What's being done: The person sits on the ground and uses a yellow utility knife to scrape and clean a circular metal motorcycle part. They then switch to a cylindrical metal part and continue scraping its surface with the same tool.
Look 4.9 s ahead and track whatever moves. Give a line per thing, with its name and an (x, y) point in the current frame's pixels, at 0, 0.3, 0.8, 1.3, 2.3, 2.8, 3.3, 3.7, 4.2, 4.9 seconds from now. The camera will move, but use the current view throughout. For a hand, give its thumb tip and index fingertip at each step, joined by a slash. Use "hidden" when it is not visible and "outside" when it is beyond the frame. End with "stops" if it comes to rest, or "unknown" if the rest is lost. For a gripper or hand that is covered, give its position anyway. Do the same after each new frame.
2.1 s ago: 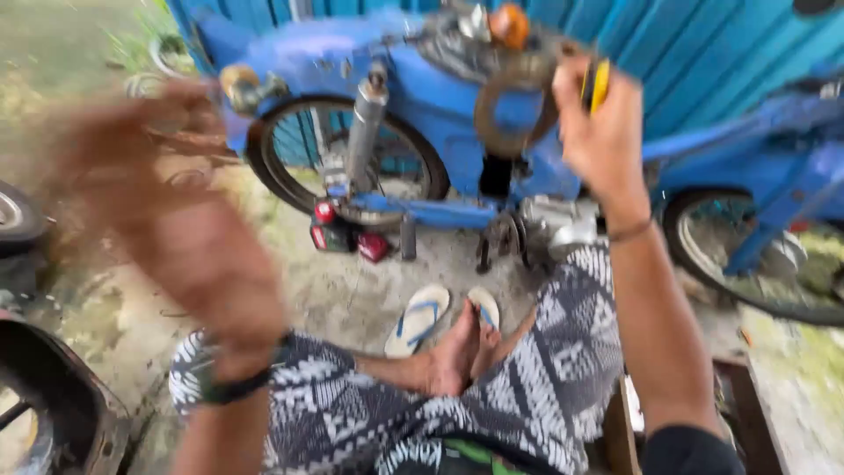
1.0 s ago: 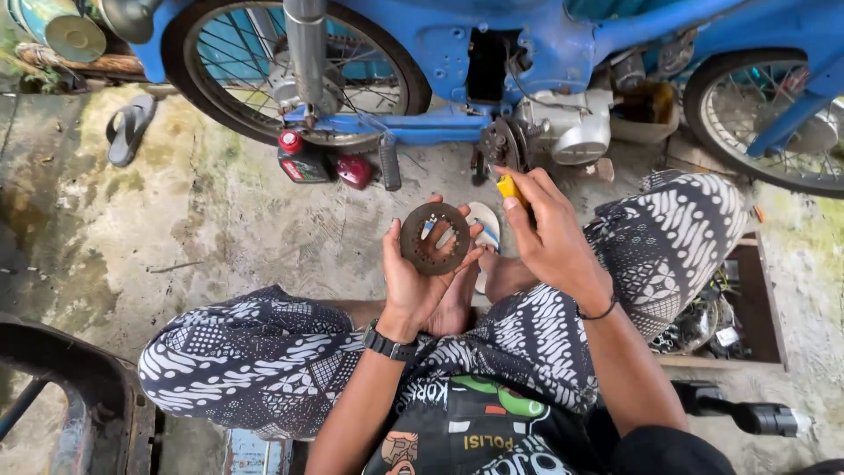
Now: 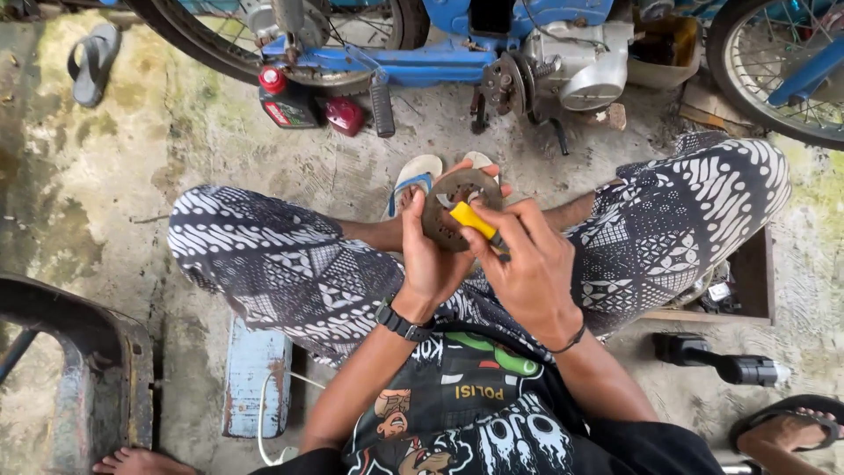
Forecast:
ring-shaped metal clutch plate: (462, 210) (469, 221) (470, 223) (473, 228) (454, 225) (451, 229) (451, 230) (449, 229) (463, 235) (480, 238)
yellow utility knife: (475, 222) (482, 234) (486, 241) (480, 244) (464, 244) (477, 232) (466, 250) (454, 255) (463, 256) (490, 249)
left hand: (422, 194)/(469, 161) (428, 207)/(473, 173) (432, 217)/(477, 179) (431, 219)/(475, 177) (409, 217)/(452, 174) (407, 222)/(447, 184) (408, 225)/(449, 185) (405, 218)/(442, 175) (400, 212)/(460, 189) (433, 235)/(472, 186)
right hand: (469, 231)/(480, 210) (477, 240)/(488, 224) (482, 246)/(493, 234) (475, 244)/(487, 233) (452, 250)/(465, 235) (462, 246)/(475, 234) (448, 258)/(463, 243) (445, 260)/(462, 247) (456, 259)/(474, 247) (475, 258)/(489, 244)

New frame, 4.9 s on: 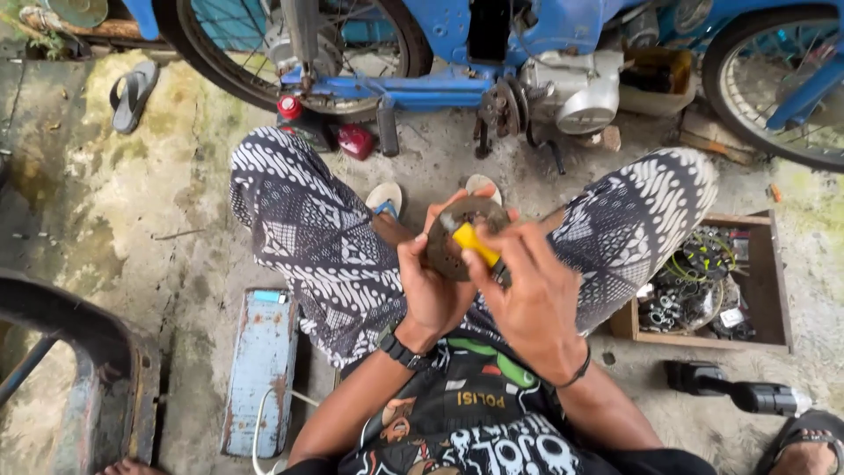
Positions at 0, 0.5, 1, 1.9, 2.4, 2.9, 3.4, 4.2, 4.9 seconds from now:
ring-shaped metal clutch plate: (468, 237) (462, 229) (451, 237) (449, 243) stops
yellow utility knife: (476, 245) (470, 239) (461, 250) (478, 232) (489, 238) (492, 229) (486, 229) (472, 238) (467, 237)
left hand: (424, 234)/(461, 188) (418, 214)/(456, 188) (409, 221)/(443, 194) (401, 232)/(455, 193) (407, 230)/(457, 197) (415, 233)/(460, 202) (412, 233)/(455, 203) (410, 236)/(453, 215) (411, 237)/(452, 216)
right hand: (462, 254)/(476, 242) (460, 245)/(476, 237) (451, 253)/(466, 245) (489, 231)/(480, 214) (468, 232)/(481, 222) (474, 230)/(485, 222) (466, 231)/(477, 223) (462, 239)/(476, 228) (455, 242)/(469, 231)

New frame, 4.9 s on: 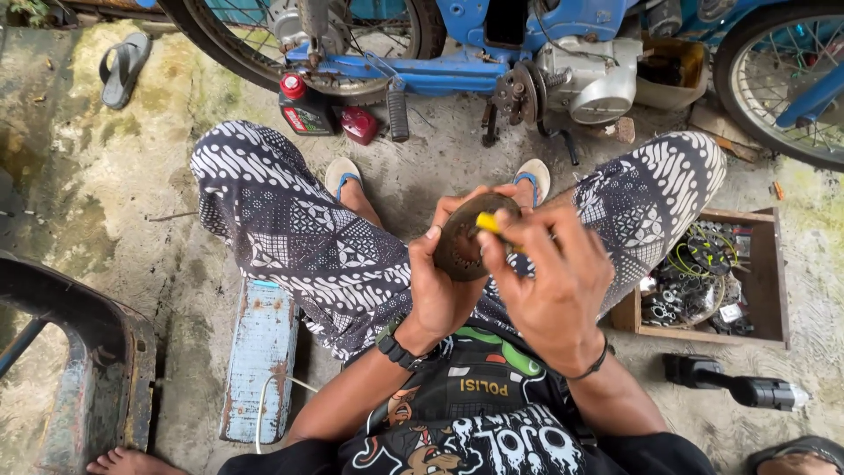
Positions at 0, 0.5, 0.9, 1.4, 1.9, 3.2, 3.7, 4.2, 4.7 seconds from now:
ring-shaped metal clutch plate: (476, 236) (477, 237) (460, 236) (451, 236) (478, 247) (509, 208) (497, 196) (486, 197) (481, 196)
yellow utility knife: (497, 228) (482, 236) (495, 219) (486, 233) (502, 229) (524, 236) (517, 225) (502, 224) (500, 224)
small teal lighter: (265, 282) (265, 282) (265, 282) (265, 282) hidden (281, 247) (130, 12) (399, 49) hidden
left hand: (436, 227)/(479, 206) (438, 225)/(479, 206) (424, 226)/(463, 207) (410, 225)/(460, 197) (265, 227)/(239, 231) (277, 246)/(279, 239) (142, 23)/(149, 7) (368, 28)/(386, 25) (388, 71)/(406, 55)
right hand: (485, 234)/(499, 223) (486, 240)/(497, 230) (475, 233)/(490, 227) (465, 227)/(488, 190) (492, 228)/(485, 222) (530, 201)/(516, 201) (525, 187)/(515, 194) (501, 194)/(498, 197) (501, 192)/(500, 189)

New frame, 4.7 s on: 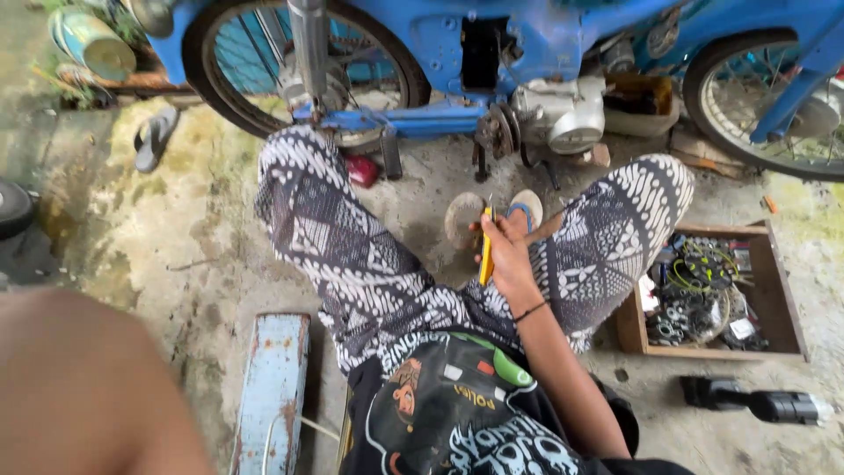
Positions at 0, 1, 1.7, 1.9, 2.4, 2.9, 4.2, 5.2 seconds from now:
ring-shaped metal clutch plate: (467, 220) (449, 240) (423, 215) (419, 200) (427, 156) (436, 162) (433, 149) (427, 171)
yellow utility knife: (487, 245) (531, 219) (649, 341) (509, 199) (468, 152) (473, 162) (467, 151) (465, 176)
left hand: (366, 114)/(381, 101) (411, 218)/(457, 205) (376, 203)/(420, 169) (374, 191)/(421, 158) (390, 143)/(427, 126) (398, 157)/(444, 113) (394, 143)/(437, 99) (382, 163)/(424, 119)
right hand: (484, 215)/(484, 214) (508, 216)/(505, 219) (593, 354)/(583, 361) (528, 185)/(498, 159) (462, 153)/(458, 134) (460, 168)/(458, 136) (455, 162)/(455, 136) (453, 187)/(453, 159)

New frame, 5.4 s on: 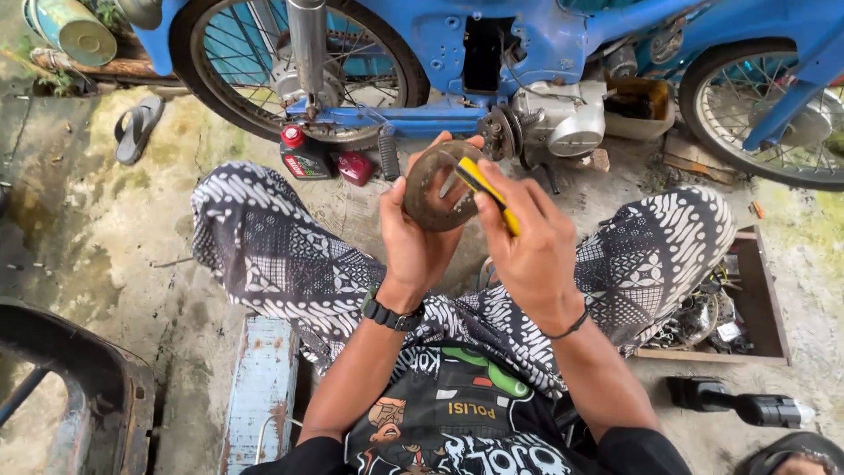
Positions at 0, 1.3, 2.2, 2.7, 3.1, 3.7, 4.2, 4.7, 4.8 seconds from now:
ring-shaped metal clutch plate: (444, 186) (455, 212) (459, 219) (457, 222) (459, 221) (457, 223) (459, 228) (456, 229) (455, 233)
yellow utility knife: (487, 194) (477, 230) (490, 233) (478, 236) (492, 225) (487, 230) (486, 238) (476, 250) (475, 257)
left hand: (401, 179)/(444, 133) (413, 204)/(458, 166) (420, 209)/(464, 172) (420, 212)/(464, 177) (422, 214)/(466, 180) (420, 221)/(463, 183) (425, 225)/(466, 188) (419, 223)/(460, 190) (417, 222)/(459, 190)
right hand: (477, 202)/(473, 170) (481, 233)/(480, 203) (489, 232)/(489, 201) (484, 240)/(482, 210) (489, 240)/(487, 208) (484, 243)/(486, 212) (474, 250)/(478, 226) (469, 262)/(469, 248) (467, 261)/(467, 248)

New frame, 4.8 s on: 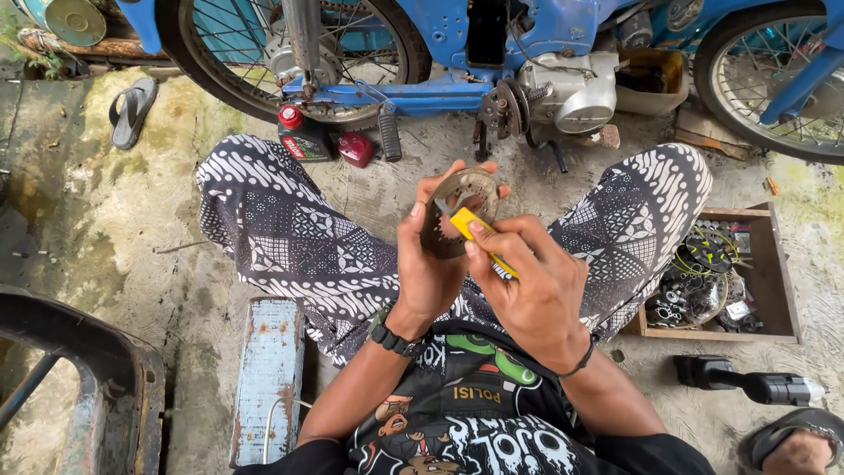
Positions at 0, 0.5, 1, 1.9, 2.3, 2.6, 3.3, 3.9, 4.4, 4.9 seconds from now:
ring-shaped metal clutch plate: (459, 212) (456, 207) (456, 209) (451, 212) (450, 212) (453, 210) (445, 210) (438, 214) (431, 213) (432, 208)
yellow utility knife: (480, 237) (478, 225) (470, 239) (468, 234) (466, 239) (475, 227) (470, 225) (451, 240) (449, 235) (452, 231)
left hand: (418, 201)/(463, 167) (415, 204)/(457, 168) (415, 202)/(458, 167) (408, 201)/(452, 168) (408, 203)/(450, 175) (409, 206)/(452, 176) (403, 209)/(442, 183) (395, 210)/(431, 177) stops
right hand: (471, 242)/(471, 228) (470, 244)/(474, 240) (465, 244)/(469, 239) (465, 238)/(469, 234) (460, 240)/(464, 236) (460, 238)/(465, 235) (456, 242)/(458, 238) (446, 245)/(451, 235) (444, 239)/(449, 235) (439, 241)/(444, 234)

